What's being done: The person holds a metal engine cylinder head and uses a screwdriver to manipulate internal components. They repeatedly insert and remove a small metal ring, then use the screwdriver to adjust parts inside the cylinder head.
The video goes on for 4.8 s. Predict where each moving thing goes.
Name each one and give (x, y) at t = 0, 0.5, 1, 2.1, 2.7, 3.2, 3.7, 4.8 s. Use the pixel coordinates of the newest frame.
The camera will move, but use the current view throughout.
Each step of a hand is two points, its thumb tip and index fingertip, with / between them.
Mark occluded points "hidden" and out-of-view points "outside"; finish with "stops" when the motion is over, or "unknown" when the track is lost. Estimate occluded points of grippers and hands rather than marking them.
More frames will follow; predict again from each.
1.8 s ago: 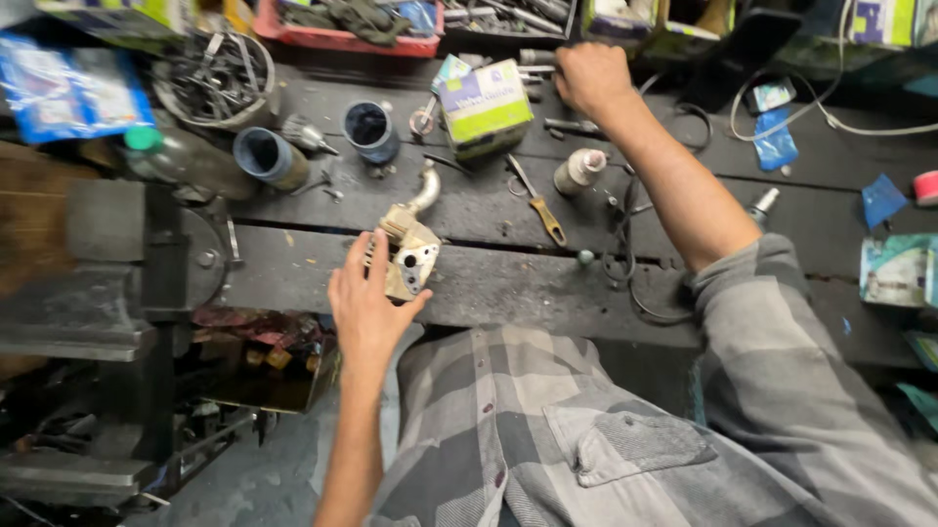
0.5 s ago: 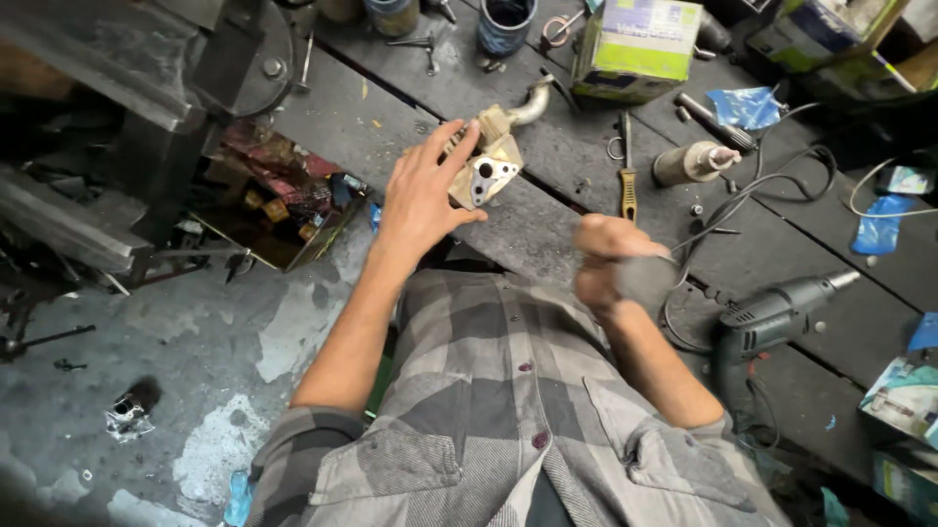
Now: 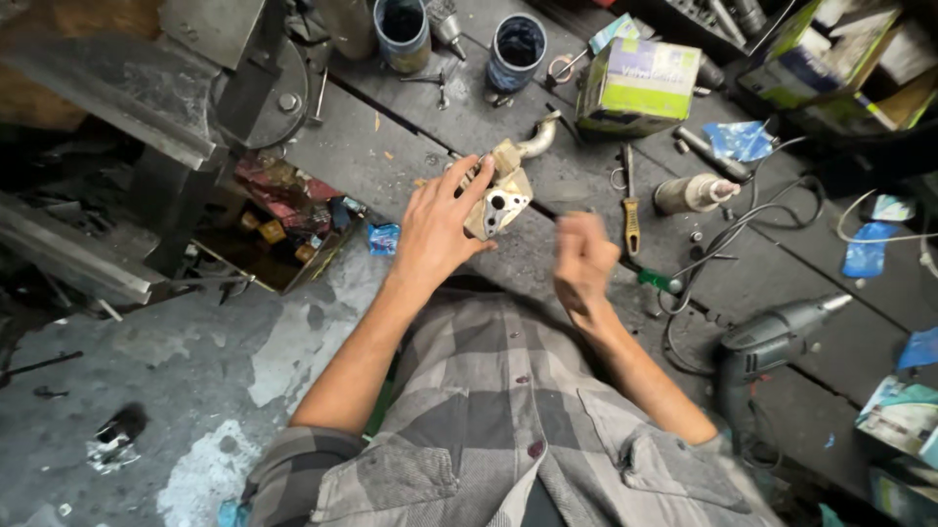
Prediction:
steel engine valve: (577, 222) (559, 238) (531, 241) (560, 234) (591, 228) (534, 242) (511, 242) (559, 264)
right hand: (564, 221)/(556, 239) (559, 249)/(549, 252) (547, 254)/(544, 256) (559, 248)/(551, 261) (555, 261)/(549, 264) (549, 254)/(546, 265) (547, 250)/(539, 253) (556, 275)/(550, 274)

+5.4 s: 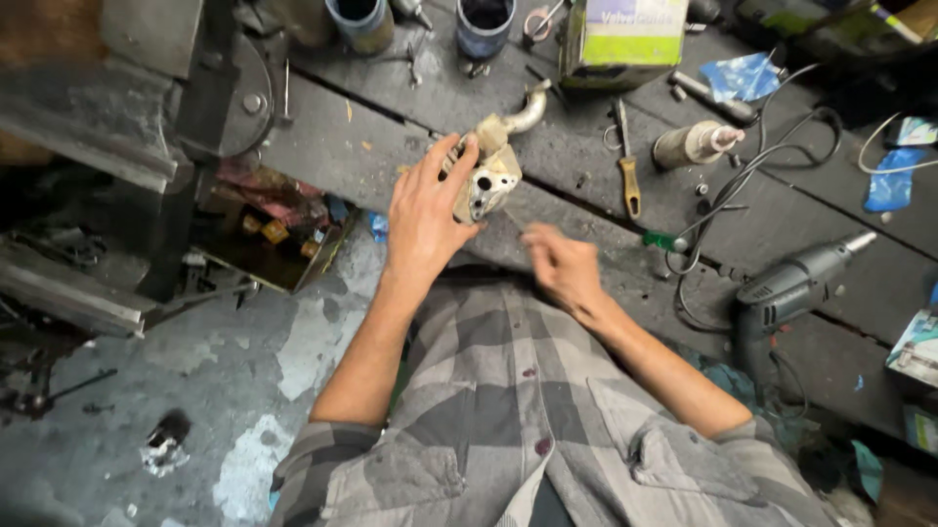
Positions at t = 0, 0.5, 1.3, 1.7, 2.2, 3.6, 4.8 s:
steel engine valve: (513, 225) (565, 202) (545, 207) (512, 210) (506, 217) (578, 172) (579, 178)
left hand: (481, 231)/(474, 141) (483, 227)/(473, 139) (482, 226)/(473, 134) (483, 225)/(476, 133) (485, 228)/(478, 137) (473, 212)/(449, 117) (465, 184)/(434, 149)
right hand: (547, 233)/(542, 235) (553, 225)/(543, 222) (540, 234)/(532, 234) (529, 235)/(522, 236) (534, 235)/(528, 234) (579, 195)/(565, 198) (570, 191)/(567, 162)

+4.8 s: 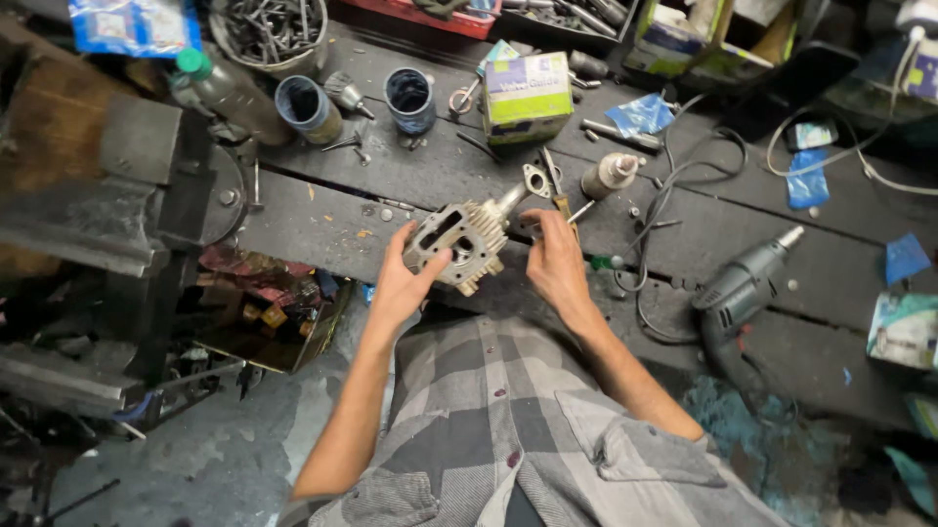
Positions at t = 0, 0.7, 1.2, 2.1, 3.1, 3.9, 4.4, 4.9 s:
metal engine cylinder head with curved pipe: (457, 244) (474, 233) (494, 223) (483, 222) (497, 227) stops
steel engine valve: (536, 227) (647, 271) (563, 229) (550, 185) (469, 42) (447, 68) stops
dark blue cup: (410, 100) (410, 100) (410, 100) (410, 100) (410, 100) (410, 100) (410, 35) (379, 52)
left hand: (435, 248)/(405, 222) (461, 271)/(467, 237) (511, 263)/(467, 178) (477, 265)/(440, 208) (429, 276)/(412, 248) (462, 126)/(397, 41) (423, 54)/outside (449, 251)/(431, 256)
right hand: (532, 240)/(524, 215) (630, 262)/(635, 251) (557, 240)/(557, 224) (538, 192)/(550, 167) (482, 24)/(479, 28) (571, 185)/(592, 136) (577, 320)/(584, 297) (620, 295)/(622, 281)

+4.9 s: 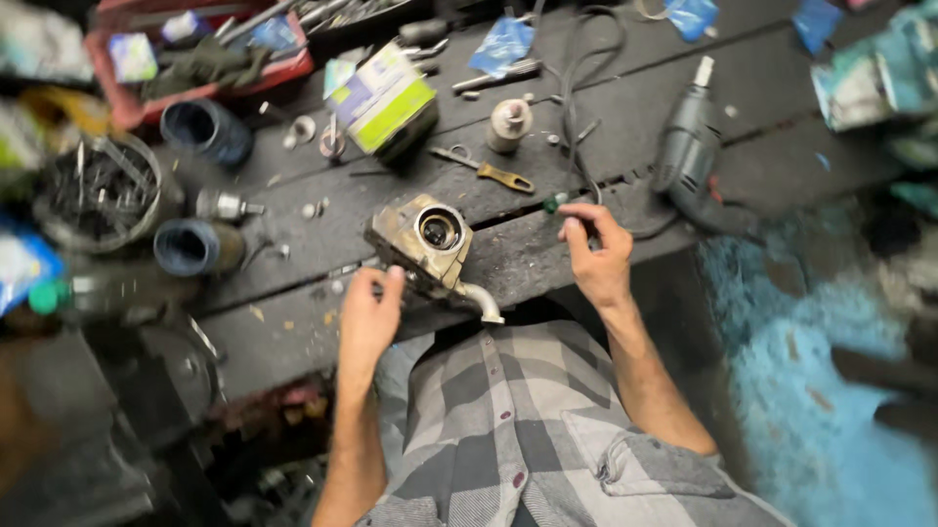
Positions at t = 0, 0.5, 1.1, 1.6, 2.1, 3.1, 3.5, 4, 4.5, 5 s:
metal engine cylinder head with curved pipe: (422, 244) (379, 241) (343, 268) (320, 250) (322, 248) (333, 265) stops
yellow-handled screwdriver-like scraper: (482, 168) (414, 159) (458, 231) (399, 242) (403, 218) (398, 244) (404, 249) (415, 214) (365, 263) (362, 283)
left hand: (396, 271)/(386, 284) (398, 274)/(369, 286) (381, 268)/(317, 280) (358, 268)/(310, 278) (367, 269)/(320, 284) (345, 284)/(300, 272) (350, 285)/(303, 271) (351, 288)/(308, 273) (358, 292)/(313, 274) (359, 294)/(314, 275)
right hand: (564, 218)/(558, 204) (429, 171)/(422, 150) (469, 215)/(452, 215) (405, 240)/(403, 233) (413, 215)/(412, 209) (407, 243)/(400, 234) (411, 253)/(410, 246) (411, 215)/(410, 206) (370, 263)/(364, 255) (372, 265)/(385, 255)

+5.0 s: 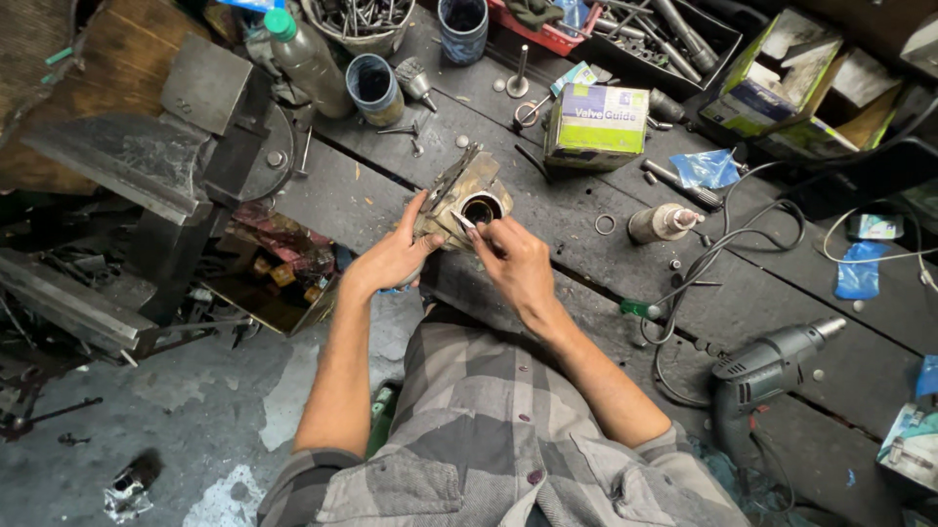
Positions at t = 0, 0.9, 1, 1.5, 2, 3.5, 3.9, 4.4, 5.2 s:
metal engine cylinder head with curved pipe: (463, 201) (500, 276) (501, 274) (482, 255) (490, 264) stops
yellow-handled screwdriver-like scraper: (475, 233) (605, 237) (596, 236) (583, 259) (541, 295) (547, 255) (547, 248) (540, 258) (532, 283)
left hand: (441, 237)/(419, 192) (468, 317)/(466, 243) (476, 306)/(478, 253) (453, 208)/(467, 164) (484, 248)/(493, 236) stops
right hand: (475, 227)/(490, 230) (608, 235)/(610, 243) (599, 233)/(602, 239) (563, 251)/(570, 247) (532, 299)/(539, 290) (536, 253)/(550, 246) (539, 249)/(552, 244) (534, 255)/(544, 253) (516, 290)/(528, 291)

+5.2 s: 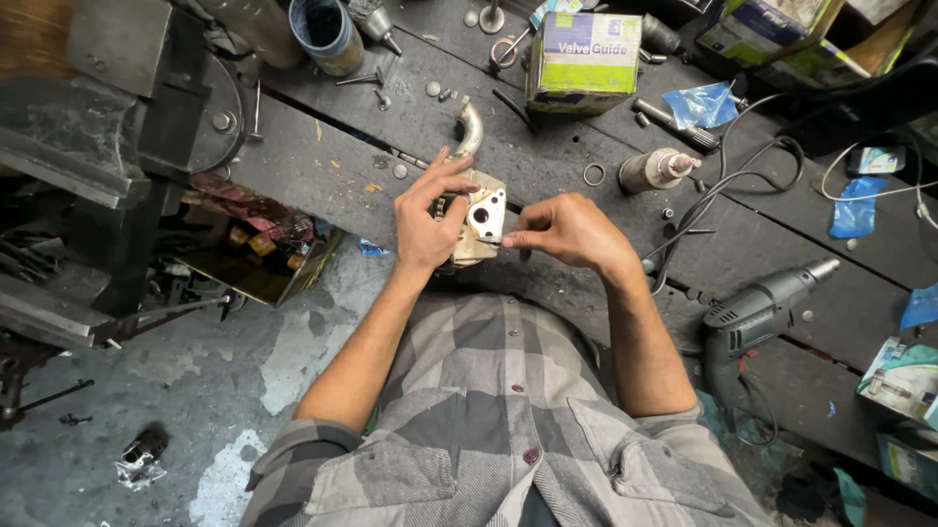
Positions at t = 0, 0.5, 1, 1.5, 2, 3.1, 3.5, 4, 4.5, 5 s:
yellow-handled screwdriver-like scraper: (517, 239) (507, 248) (504, 235) (505, 232) (511, 235) (512, 233) (513, 229) (503, 219) (493, 194) (503, 214)
right hand: (501, 247)/(514, 247) (503, 245)/(518, 232) (496, 238)/(511, 229) (499, 239)/(508, 221) (506, 245)/(517, 229) (508, 248)/(516, 223) (511, 244)/(523, 222) (501, 233)/(507, 210) (490, 204)/(514, 185) (498, 231)/(506, 209)

